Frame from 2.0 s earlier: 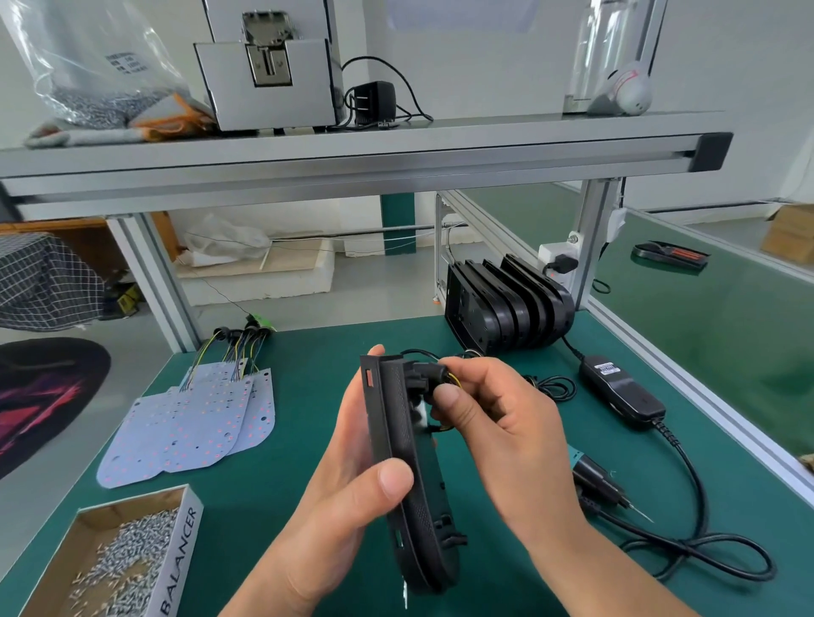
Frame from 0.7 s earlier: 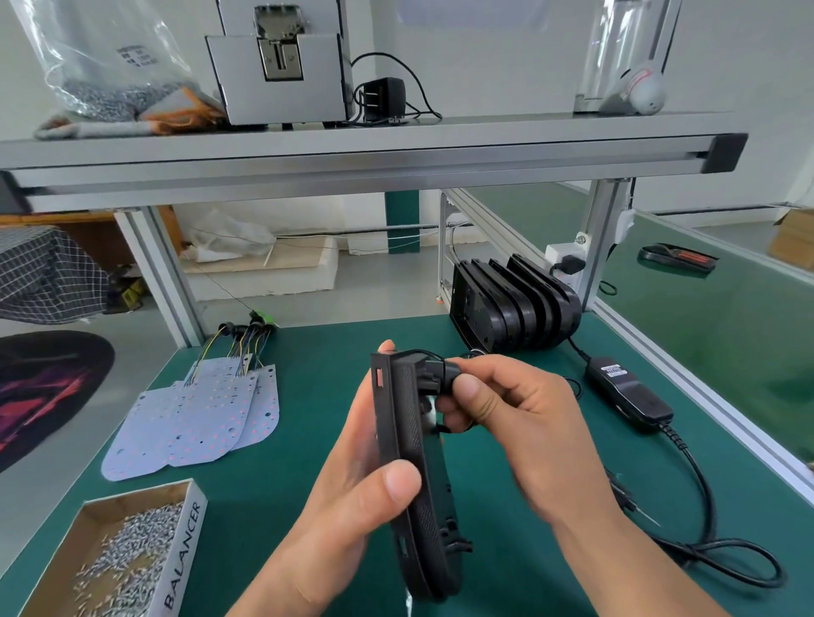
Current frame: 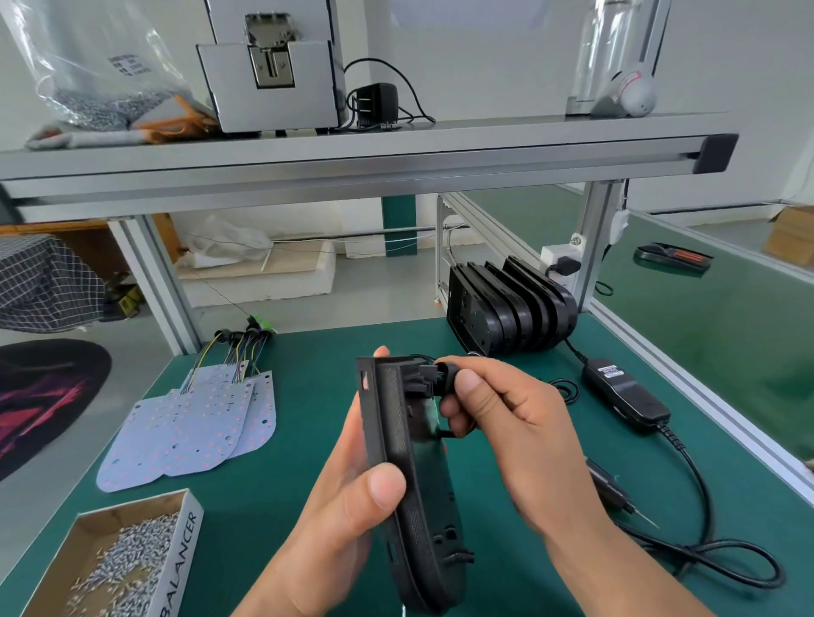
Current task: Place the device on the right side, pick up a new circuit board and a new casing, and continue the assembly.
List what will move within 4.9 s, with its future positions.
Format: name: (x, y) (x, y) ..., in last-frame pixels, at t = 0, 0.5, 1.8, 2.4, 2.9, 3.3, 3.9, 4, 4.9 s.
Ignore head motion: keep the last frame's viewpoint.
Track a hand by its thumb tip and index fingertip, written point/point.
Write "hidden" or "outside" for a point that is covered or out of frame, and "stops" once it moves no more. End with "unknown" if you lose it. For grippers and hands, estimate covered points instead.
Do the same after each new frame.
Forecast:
left hand: (417, 470)/(389, 372) (420, 458)/(391, 365) (389, 478)/(428, 422) (390, 434)/(421, 408) (402, 446)/(427, 405) (416, 441)/(435, 391) (402, 452)/(431, 408) (399, 452)/(431, 411) (429, 488)/(387, 362)
right hand: (464, 376)/(436, 365) (462, 380)/(434, 365) (453, 391)/(445, 375) (453, 392)/(448, 369) (451, 394)/(440, 369) (450, 398)/(442, 367) (444, 392)/(439, 360) stops

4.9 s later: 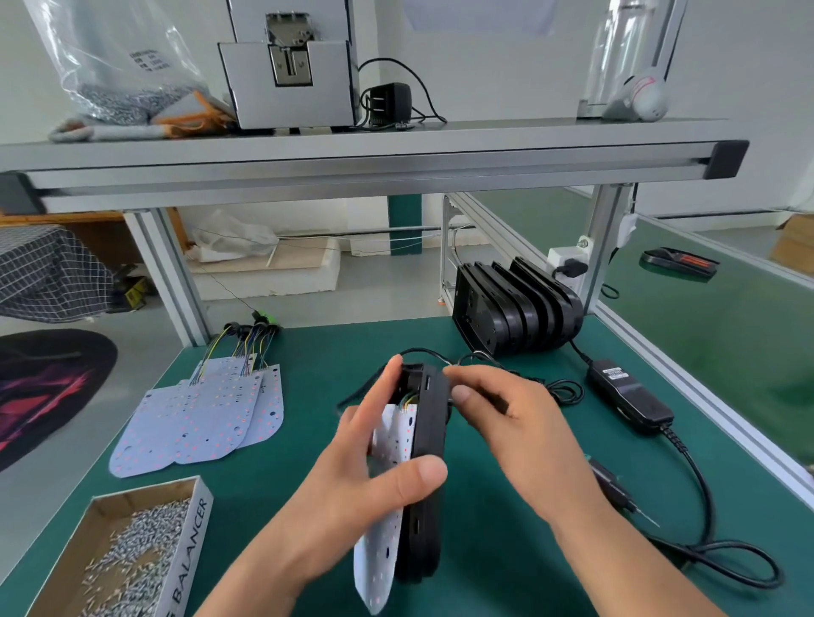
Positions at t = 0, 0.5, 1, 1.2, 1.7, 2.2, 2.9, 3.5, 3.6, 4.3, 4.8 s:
black plastic casing: (424, 468) (442, 456) (415, 470) (414, 466) (418, 464) (433, 457) (431, 429) (404, 400) (403, 404) (413, 409) (418, 496)
white LED circuit board with cable: (384, 499) (397, 499) (414, 492) (413, 485) (416, 468) (432, 459) (432, 431) (403, 402) (402, 406) (412, 411) (416, 501)
left hand: (439, 478)/(397, 357) (386, 429)/(364, 390) (386, 418)/(397, 436) (383, 412)/(388, 434) (408, 437)/(405, 415) (419, 457)/(416, 424) (421, 483)/(414, 434) (400, 448)/(395, 418) (399, 449)/(396, 420) (404, 450)/(399, 423) (394, 472)/(374, 460)
right hand: (454, 384)/(439, 374) (477, 389)/(453, 371) (461, 393)/(436, 377) (437, 420)/(433, 383) (442, 411)/(442, 397) (456, 402)/(457, 383) (453, 423)/(450, 376) (427, 453)/(439, 416) (428, 454)/(439, 420) (433, 431)/(439, 416) (475, 410)/(513, 416)

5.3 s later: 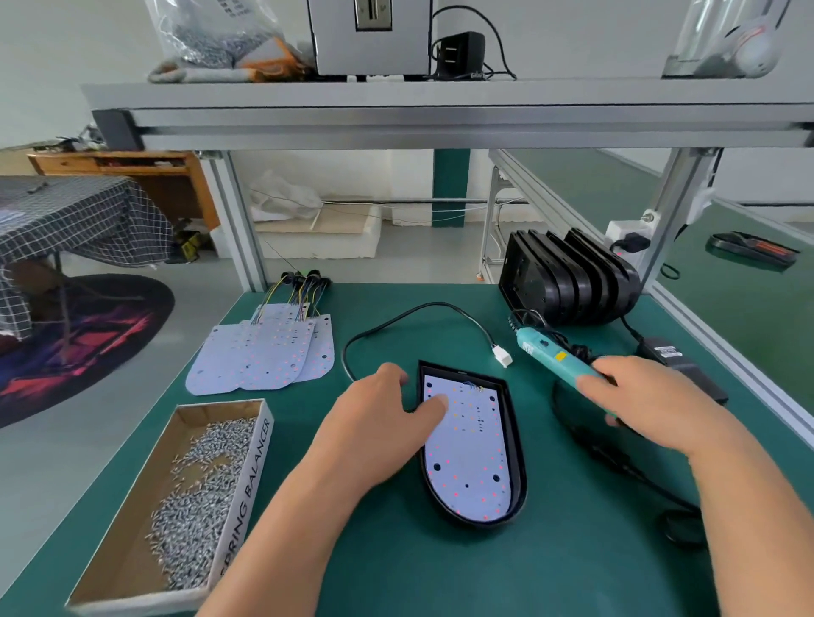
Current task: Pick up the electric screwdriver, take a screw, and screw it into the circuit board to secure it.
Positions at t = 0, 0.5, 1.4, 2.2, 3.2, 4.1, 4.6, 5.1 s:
teal electric screwdriver: (575, 373) (592, 344) (584, 339) (623, 324) (639, 347) (655, 342) (658, 342) (638, 338)
small silver screw: hidden hidden hidden hidden (528, 453) (528, 439) (529, 437) (514, 431)
left hand: (440, 390)/(406, 378) (230, 455)/(249, 448) (202, 391)/(256, 394) (493, 409)/(487, 396) (503, 433)/(521, 436) (517, 436)/(526, 451) (508, 438)/(529, 428) (494, 433)/(510, 419)
right hand: (579, 380)/(607, 400) (563, 339)/(554, 349) (561, 332)/(541, 341) (571, 320)/(580, 332) (663, 296)/(607, 310) (668, 298)/(621, 325) (666, 302)/(616, 329) (644, 303)/(591, 322)

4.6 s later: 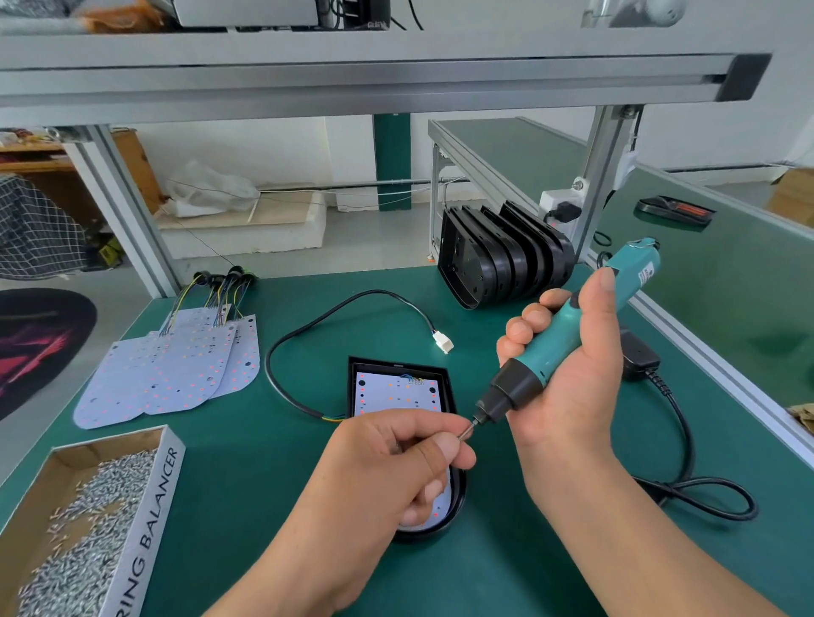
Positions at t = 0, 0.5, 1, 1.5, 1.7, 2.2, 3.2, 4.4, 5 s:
teal electric screwdriver: (562, 335) (535, 333) (540, 344) (533, 344) (549, 342) (509, 346) (545, 339) (567, 333) (560, 333)
small silver screw: (463, 434) (448, 429) (449, 438) hidden hidden hidden (387, 425) (458, 450) (459, 441)
left hand: (442, 438)/(462, 424) (428, 434)/(443, 417) (442, 409)/(457, 419) (348, 366)/(345, 402) (389, 396)/(385, 401) (333, 382)/(356, 367) (388, 431)/(420, 409) (449, 460)/(466, 455) (449, 458)/(458, 447)
right hand: (592, 272)/(545, 306) (569, 276)/(521, 300) (569, 273)/(528, 309) (554, 287)/(519, 323) (573, 283)/(535, 316) (507, 299)/(489, 330) (569, 281)/(534, 312) (600, 273)/(555, 302) (590, 277)/(547, 305)

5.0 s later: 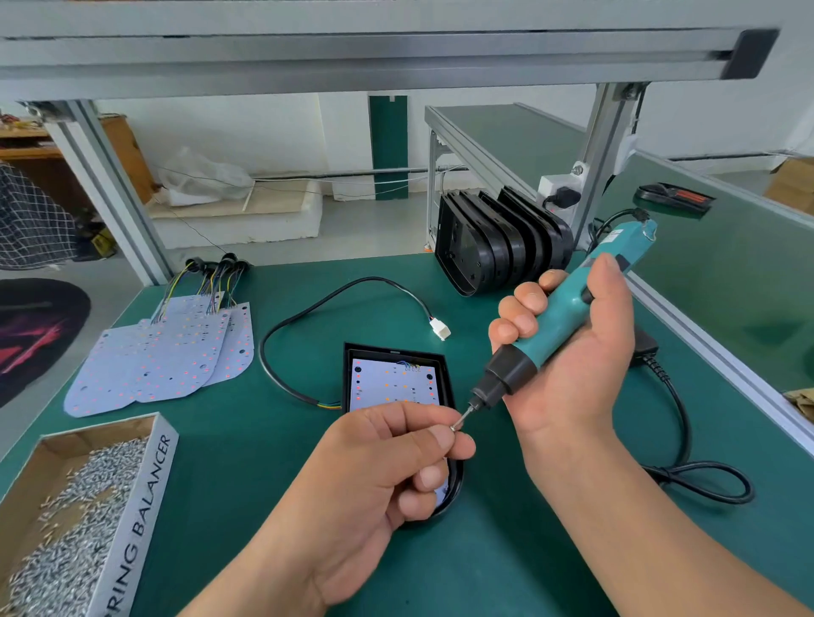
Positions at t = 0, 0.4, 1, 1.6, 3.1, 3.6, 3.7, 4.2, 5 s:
teal electric screwdriver: (560, 317) (559, 316) (550, 321) (545, 326) (472, 336) (465, 333) (463, 329) (473, 337) (468, 337)
small silver screw: (455, 426) (455, 429) (445, 426) (443, 426) (398, 474) stops
left hand: (446, 444)/(455, 433) (455, 446)/(460, 435) (430, 433)/(443, 416) (427, 427)/(452, 419) (364, 405)/(323, 426) stops
right hand: (591, 259)/(547, 288) (591, 258)/(546, 287) (577, 261)/(536, 297) (580, 263)/(538, 303) (456, 307)/(445, 337) (426, 322)/(427, 344) (417, 328)/(420, 345) (423, 339)/(430, 357) (416, 339)/(425, 362)

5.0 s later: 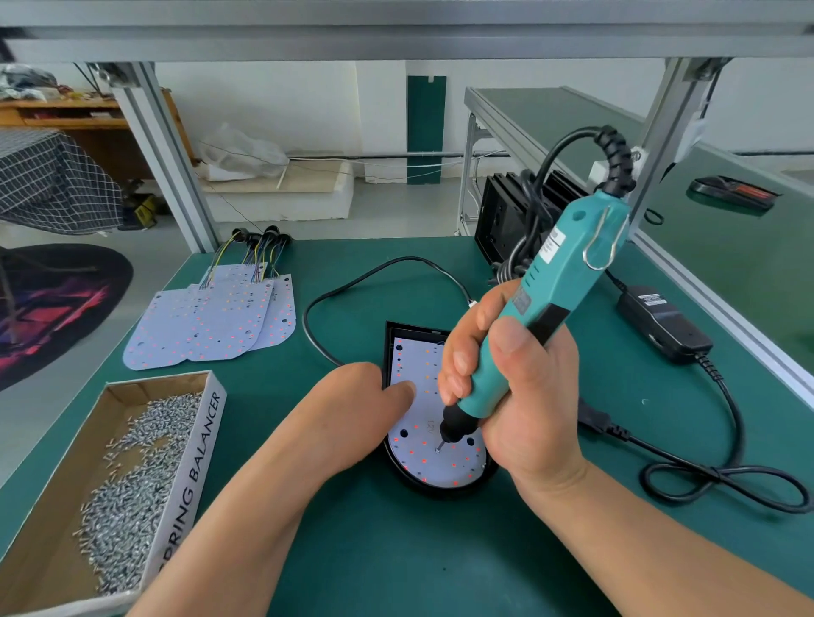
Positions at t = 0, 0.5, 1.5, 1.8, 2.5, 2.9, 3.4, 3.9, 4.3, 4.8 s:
teal electric screwdriver: (534, 312) (531, 309) (544, 304) (579, 297) (529, 312) (565, 302) (621, 291) (633, 290) (627, 295) (643, 290)
small silver screw: hidden hidden hidden hidden hidden hidden (492, 412) (571, 517) stops
left hand: (402, 381)/(362, 393) (405, 379)/(366, 397) (405, 372)/(359, 389) (390, 326)/(381, 330) (401, 346)/(393, 346) (450, 390)/(461, 372) (490, 418)/(477, 421) (474, 406)/(492, 402) (438, 373)/(457, 378) (488, 408)/(507, 400)
right hand: (483, 309)/(484, 336) (512, 297)/(473, 314) (544, 267)/(499, 304) (597, 247)/(549, 285) (526, 267)/(495, 305) (582, 246)/(536, 288) (681, 234)/(597, 266) (694, 231)/(611, 264) (688, 236)/(610, 266) (717, 231)/(626, 261)

